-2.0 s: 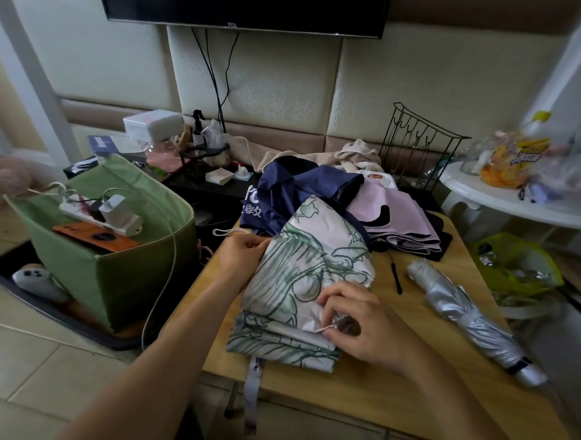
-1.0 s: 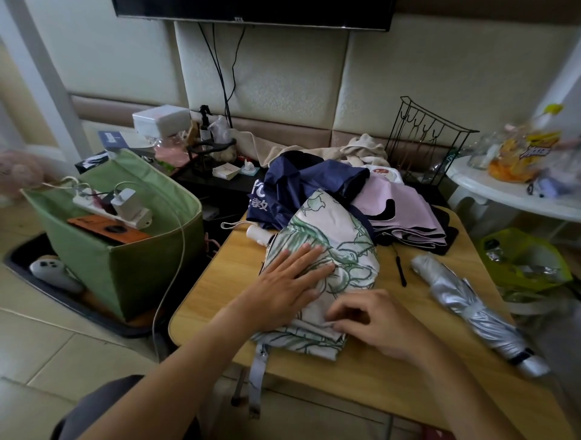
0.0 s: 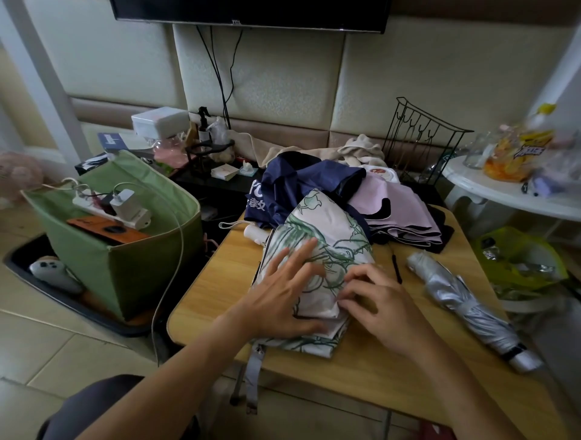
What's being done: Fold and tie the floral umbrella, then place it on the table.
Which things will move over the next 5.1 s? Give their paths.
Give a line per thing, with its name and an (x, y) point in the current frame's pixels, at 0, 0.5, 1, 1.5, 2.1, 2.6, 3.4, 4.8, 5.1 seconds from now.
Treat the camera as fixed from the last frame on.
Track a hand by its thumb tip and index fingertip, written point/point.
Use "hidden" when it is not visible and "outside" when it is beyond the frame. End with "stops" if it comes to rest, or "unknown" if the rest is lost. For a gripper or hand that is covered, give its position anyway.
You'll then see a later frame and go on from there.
left hand: (332, 324)/(326, 273) (326, 297)/(325, 289) (328, 289)/(325, 283) (323, 292)/(325, 282) (317, 295)/(333, 276) (316, 287)/(325, 274) (310, 295)/(315, 255) (315, 293)/(325, 256) (321, 313)/(324, 267)
right hand: (340, 303)/(341, 301) (341, 297)/(339, 287) (340, 285)/(337, 283) (335, 291)/(339, 290) (335, 298)/(337, 296) (343, 306)/(340, 298) (331, 330)/(331, 314) (332, 327)/(332, 332) (351, 281)/(341, 280)

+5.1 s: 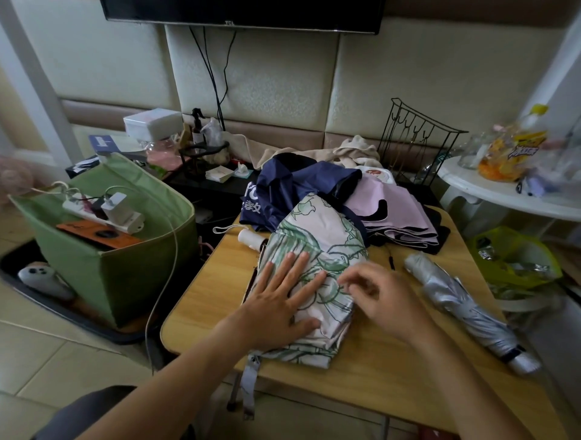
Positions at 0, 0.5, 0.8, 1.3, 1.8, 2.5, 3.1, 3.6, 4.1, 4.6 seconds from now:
white umbrella with green floral print: (306, 280) (307, 284) (306, 284) (294, 294) (293, 296) (294, 295) (293, 296) (291, 298) (293, 297) (295, 294)
left hand: (318, 317)/(321, 270) (318, 331)/(322, 269) (317, 334)/(310, 255) (269, 225)/(286, 237) (265, 249)/(269, 255) (262, 256)/(274, 256) (268, 233)/(274, 248) (267, 244)/(270, 251) (273, 238)/(266, 235) (271, 257)/(290, 268)
right hand: (348, 285)/(339, 283) (359, 237)/(357, 232) (347, 247)/(353, 245) (336, 288)/(344, 282) (337, 281)/(343, 268) (332, 264)/(343, 288) (330, 266)/(346, 273) (337, 271)/(337, 273) (344, 260)/(345, 261) (350, 247)/(349, 253)

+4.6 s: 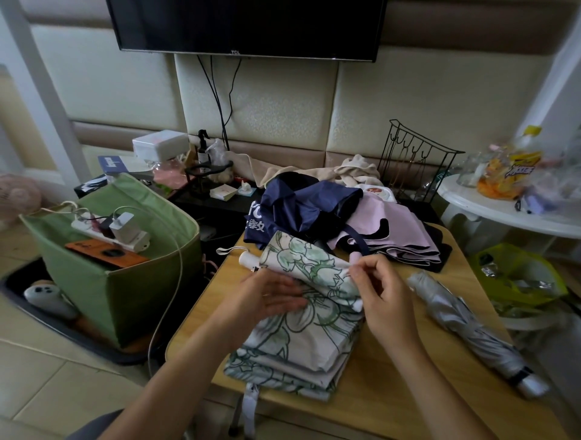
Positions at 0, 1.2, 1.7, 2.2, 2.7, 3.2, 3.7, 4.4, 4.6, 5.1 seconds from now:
left hand: (275, 277)/(294, 287) (329, 298)/(334, 264) (310, 282)/(313, 278) (304, 276)/(309, 274) (295, 280)/(303, 276) (334, 297)/(332, 292) (335, 289)/(336, 280) (334, 293)/(335, 289) (329, 304)/(334, 292) (298, 313)/(318, 296)
right hand: (353, 267)/(352, 273) (343, 293)/(342, 284) (343, 297)/(340, 288) (343, 296)/(348, 292) (343, 297)/(350, 297) (339, 298)/(352, 302) (347, 303)/(337, 287) (345, 308)/(342, 297) (350, 304)/(347, 299) (342, 310)/(343, 303)

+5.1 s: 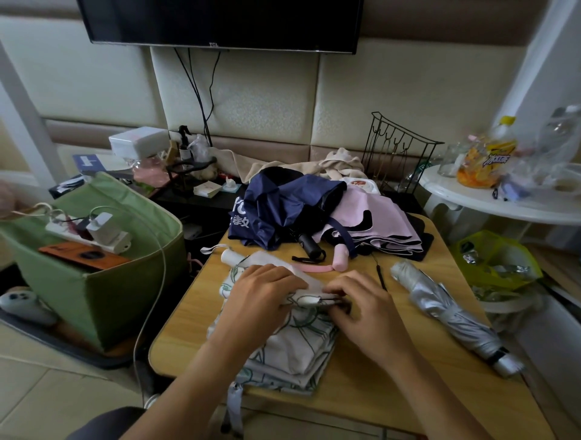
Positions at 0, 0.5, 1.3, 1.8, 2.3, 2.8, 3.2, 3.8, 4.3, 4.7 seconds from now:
left hand: (284, 307)/(302, 289) (270, 301)/(287, 282) (238, 317)/(241, 246) (247, 272)/(228, 299) (237, 271)/(245, 285) (246, 250)/(249, 267) (255, 253)/(252, 263) (275, 251)/(272, 243) (268, 298)/(302, 273) (279, 299)/(300, 267)
right hand: (326, 302)/(327, 295) (303, 305)/(306, 293) (302, 337)/(293, 324) (303, 351)/(304, 342) (301, 348)/(305, 345) (301, 347)/(306, 345) (297, 351)/(302, 352) (299, 357)/(298, 353) (311, 350)/(299, 351) (311, 286)/(308, 279)

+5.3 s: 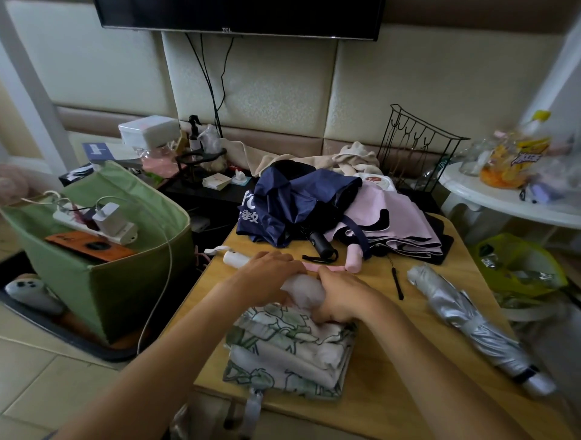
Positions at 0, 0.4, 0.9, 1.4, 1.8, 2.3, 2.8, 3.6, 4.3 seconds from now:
white umbrella with green floral print: (292, 316) (302, 317) (310, 315) (316, 306) (302, 309) (316, 306) (302, 307) (297, 309) (295, 310)
left hand: (291, 298)/(306, 266) (295, 304)/(305, 271) (301, 312)/(306, 278) (314, 301)/(309, 272) (308, 324)/(302, 300) (312, 301)/(306, 272) (295, 313)/(286, 300) (296, 317)/(291, 297) (293, 319)/(284, 305)
right hand: (312, 319)/(320, 282) (313, 311)/(317, 287) (327, 293)/(325, 270) (332, 298)/(336, 279) (341, 280)/(314, 260) (339, 319)/(332, 295) (321, 312)/(318, 267) (315, 310)/(298, 256) (307, 335)/(300, 260)

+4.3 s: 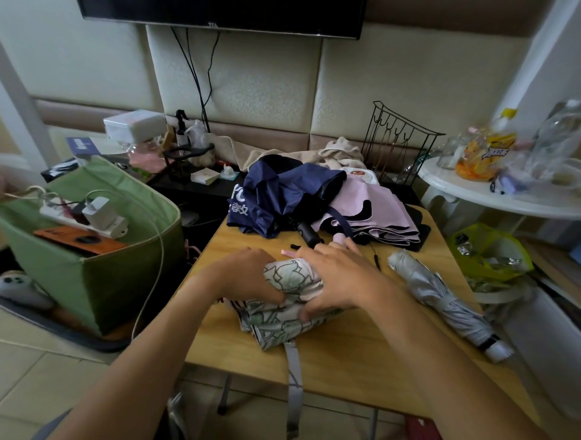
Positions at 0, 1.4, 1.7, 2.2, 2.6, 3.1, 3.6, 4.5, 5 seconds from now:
white umbrella with green floral print: (285, 293) (287, 306) (282, 303) (284, 296) (286, 277) (305, 276) (319, 318) (313, 314) (304, 320)
left hand: (283, 300)/(275, 288) (297, 322)/(289, 302) (306, 269)/(293, 288) (300, 313)/(288, 294) (298, 267)/(290, 291) (306, 244)/(330, 277) (291, 257)/(302, 242) (303, 300)/(312, 266) (296, 301)/(289, 281)
right hand: (296, 315)/(288, 247) (313, 328)/(301, 276) (301, 317)/(294, 287) (301, 298)/(293, 261) (337, 237)/(325, 239) (310, 246)/(315, 243) (297, 307)/(283, 261) (312, 307)/(303, 261) (310, 308)/(294, 257)

